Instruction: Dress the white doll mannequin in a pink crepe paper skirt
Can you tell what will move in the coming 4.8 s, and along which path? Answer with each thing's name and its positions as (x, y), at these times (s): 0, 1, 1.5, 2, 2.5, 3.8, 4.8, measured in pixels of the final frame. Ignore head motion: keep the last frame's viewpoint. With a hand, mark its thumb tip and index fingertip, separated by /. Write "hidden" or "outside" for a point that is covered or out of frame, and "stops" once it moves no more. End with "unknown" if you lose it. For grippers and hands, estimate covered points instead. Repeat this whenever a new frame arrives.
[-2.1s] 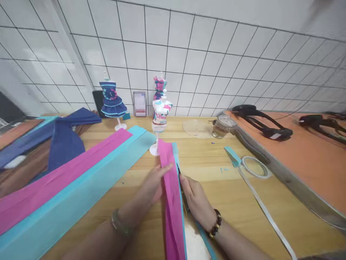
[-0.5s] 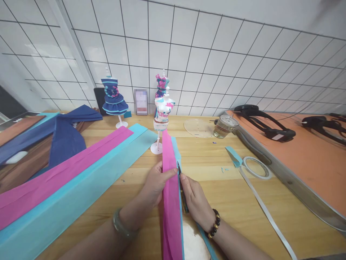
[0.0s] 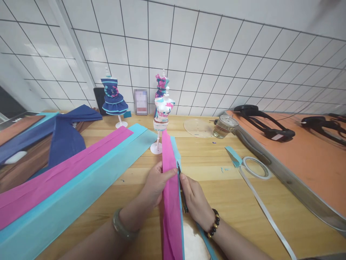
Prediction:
pink and blue crepe paper strip: (172, 195) (173, 196) (173, 195) (173, 196) (166, 198) (169, 196) (169, 196)
left hand: (180, 169)/(178, 165) (180, 169)/(178, 166) (179, 169)/(177, 166) (179, 169)/(176, 167) (173, 163)/(171, 169) (180, 167)/(176, 168) (177, 168)/(176, 164)

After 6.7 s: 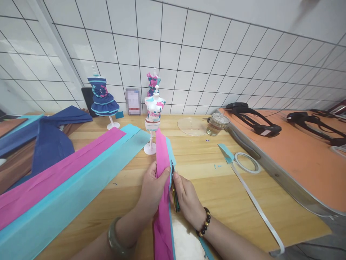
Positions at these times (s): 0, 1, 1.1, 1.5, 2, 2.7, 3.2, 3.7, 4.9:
pink and blue crepe paper strip: (164, 195) (164, 196) (165, 195) (165, 195) (165, 195) (166, 195) (163, 195) (157, 204) (148, 196)
yellow-green thread snips: (174, 189) (174, 190) (174, 190) (174, 190) (174, 190) (175, 190) (174, 188) (193, 191) (177, 141)
left hand: (171, 168)/(170, 164) (170, 168)/(170, 164) (170, 168)/(170, 164) (172, 169)/(170, 166) (170, 167)/(170, 164) (172, 168)/(171, 166) (170, 165)/(169, 164) (164, 163)/(165, 160) (161, 163)/(161, 152)
right hand: (175, 174)/(173, 191) (175, 173)/(172, 192) (175, 173)/(173, 192) (175, 173)/(173, 192) (175, 173)/(173, 190) (175, 172)/(172, 191) (175, 173)/(173, 194) (192, 173)/(184, 195) (163, 153)/(164, 155)

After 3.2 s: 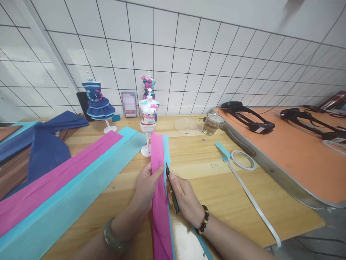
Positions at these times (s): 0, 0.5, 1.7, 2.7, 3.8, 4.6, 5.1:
pink and blue crepe paper strip: (160, 196) (155, 206) (144, 198) (162, 200) (161, 194) (160, 195) (160, 197)
yellow-green thread snips: (171, 189) (188, 191) (172, 142) (190, 150) (174, 183) (174, 193) (171, 190)
thin blue paper offcut: (204, 246) (204, 246) (204, 246) (187, 163) (184, 162) stops
left hand: (167, 166)/(166, 165) (160, 164)/(161, 162) (156, 165)/(157, 154) (161, 166)/(160, 163) (157, 162)/(156, 162) (159, 165)/(155, 164) (161, 167)/(158, 168)
right hand: (172, 174)/(170, 194) (188, 173)/(180, 195) (158, 155)/(160, 156) (187, 158)/(184, 148) (173, 175)/(175, 193) (169, 178)/(169, 195) (168, 175)/(165, 193)

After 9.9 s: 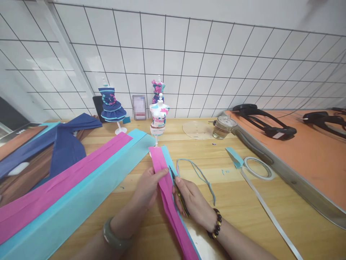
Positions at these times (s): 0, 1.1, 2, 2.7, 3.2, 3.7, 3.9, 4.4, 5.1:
pink and blue crepe paper strip: (169, 202) (170, 204) (168, 205) (169, 207) (170, 206) (167, 206) (164, 207) (168, 209) (169, 210)
left hand: (171, 168)/(172, 174) (173, 171)/(173, 173) (170, 170)/(168, 175) (173, 170)/(171, 174) (172, 170)/(170, 175) (171, 168)/(168, 175) (167, 166)/(164, 173) (170, 169)/(168, 173) (173, 170)/(170, 174)
right hand: (179, 176)/(174, 195) (179, 176)/(178, 202) (176, 178)/(174, 200) (177, 177)/(176, 200) (176, 177)/(175, 197) stops

